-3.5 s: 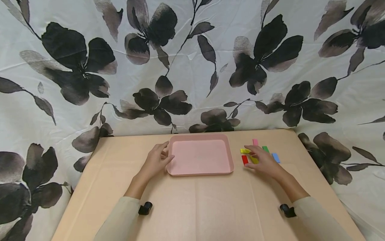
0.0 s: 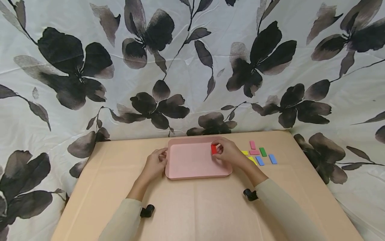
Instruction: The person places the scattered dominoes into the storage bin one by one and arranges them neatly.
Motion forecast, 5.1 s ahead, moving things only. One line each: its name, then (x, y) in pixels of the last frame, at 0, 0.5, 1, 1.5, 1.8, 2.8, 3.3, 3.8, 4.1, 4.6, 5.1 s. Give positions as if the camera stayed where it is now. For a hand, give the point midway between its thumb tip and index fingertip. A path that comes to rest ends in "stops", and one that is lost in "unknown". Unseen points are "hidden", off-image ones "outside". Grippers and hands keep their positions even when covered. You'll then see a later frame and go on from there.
red domino: (214, 149) (197, 145) (186, 148) (180, 149) (179, 149) (177, 150) stops
right hand: (212, 151) (194, 148) (182, 150) (178, 152) (176, 152) (174, 153) (174, 152) (182, 148) (193, 146) (220, 145) (243, 158)

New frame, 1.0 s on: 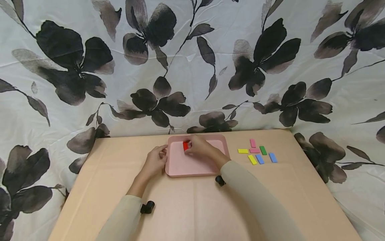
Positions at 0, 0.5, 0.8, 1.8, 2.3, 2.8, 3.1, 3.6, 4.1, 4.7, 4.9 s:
red domino: (186, 145) (181, 147) (179, 147) (177, 148) stops
right hand: (182, 148) (178, 150) (176, 150) (174, 150) (174, 149) (182, 146) (193, 144) (220, 143) (244, 156) (251, 162) (251, 163)

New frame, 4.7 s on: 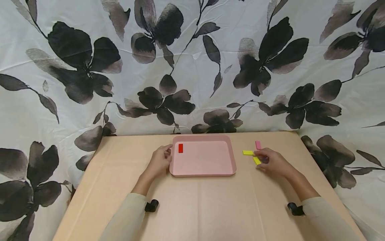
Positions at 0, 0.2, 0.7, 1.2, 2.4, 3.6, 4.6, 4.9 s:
yellow domino: (257, 161) (257, 161) (256, 160) (255, 160) (250, 164) (216, 147) (190, 147) (187, 148)
right hand: (256, 161) (255, 162) (255, 162) (254, 162) (250, 165) (214, 149) (188, 150) (185, 150)

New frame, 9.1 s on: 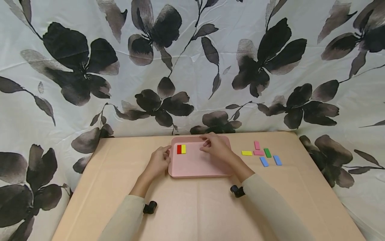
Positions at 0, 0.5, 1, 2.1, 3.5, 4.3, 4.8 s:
yellow domino: (247, 153) (247, 153) (247, 153) (245, 150) (243, 151) (235, 143) (223, 141)
right hand: (199, 144) (223, 141) (240, 146) (244, 151) (241, 152) (234, 145) (221, 143)

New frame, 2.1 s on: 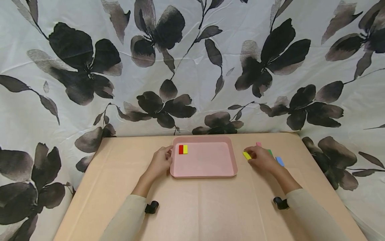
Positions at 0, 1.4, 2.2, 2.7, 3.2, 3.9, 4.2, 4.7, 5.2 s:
yellow domino: (247, 155) (246, 156) (238, 148) (225, 145) (209, 146) (195, 151) (194, 151) (192, 153) (190, 153)
right hand: (247, 156) (244, 158) (236, 150) (223, 147) (207, 147) (191, 153) (189, 153) (188, 154) (187, 155)

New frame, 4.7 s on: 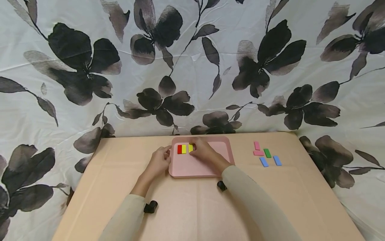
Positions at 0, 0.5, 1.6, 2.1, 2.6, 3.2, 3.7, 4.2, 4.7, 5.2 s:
right hand: (187, 150) (186, 151) (185, 151) (185, 151) (188, 147) (201, 142) (217, 138) (239, 142) (252, 147) (260, 158)

